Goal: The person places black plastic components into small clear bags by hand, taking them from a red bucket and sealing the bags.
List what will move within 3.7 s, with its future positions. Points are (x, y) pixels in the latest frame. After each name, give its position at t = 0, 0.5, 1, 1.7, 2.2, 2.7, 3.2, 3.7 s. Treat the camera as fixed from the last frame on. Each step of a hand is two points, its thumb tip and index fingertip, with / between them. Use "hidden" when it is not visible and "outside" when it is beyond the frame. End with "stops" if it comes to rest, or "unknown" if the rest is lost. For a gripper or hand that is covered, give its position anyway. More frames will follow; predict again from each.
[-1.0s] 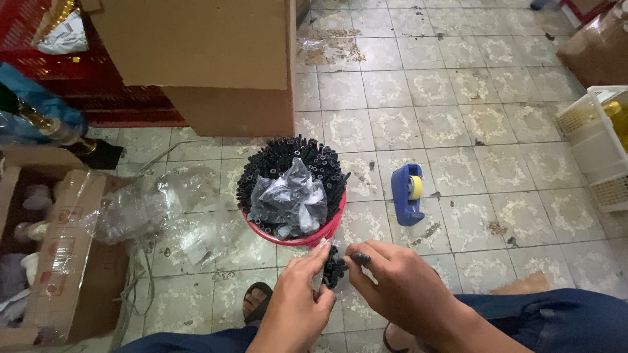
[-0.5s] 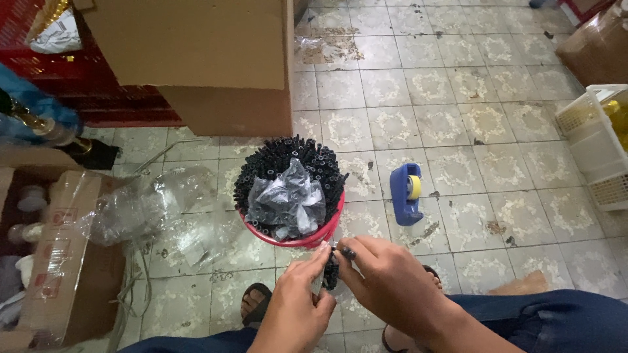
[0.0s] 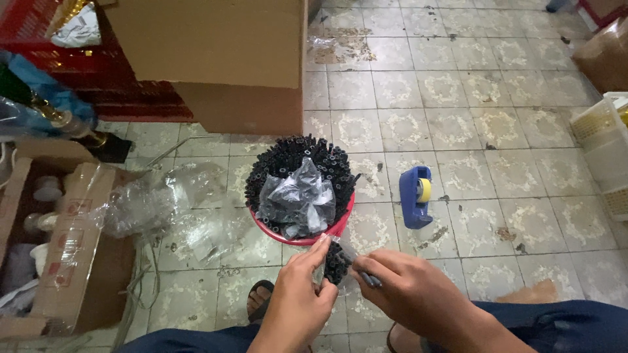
small clear bag of black plastic tubes: (336, 263) (336, 265) (336, 275) (349, 278) (347, 264) (337, 267) stops
small bunch of black plastic tubes: (369, 278) (343, 270) hidden hidden hidden hidden hidden hidden
pair of long black plastic tubes: (353, 182) (353, 182) (353, 182) (353, 182) (353, 182) (352, 181) (390, 164) (459, 164)
left hand: (324, 285)/(330, 236) (328, 287)/(335, 239) (338, 290)/(344, 246) (345, 282)/(348, 248) (331, 268)/(351, 246) (325, 274)/(340, 242) stops
right hand: (354, 278)/(356, 271) (347, 278)/(337, 270) (347, 285)/(347, 289) (356, 284)/(347, 279) (373, 206)/(369, 200) (347, 184)/(346, 182) (406, 147)/(401, 139) (493, 143)/(491, 141)

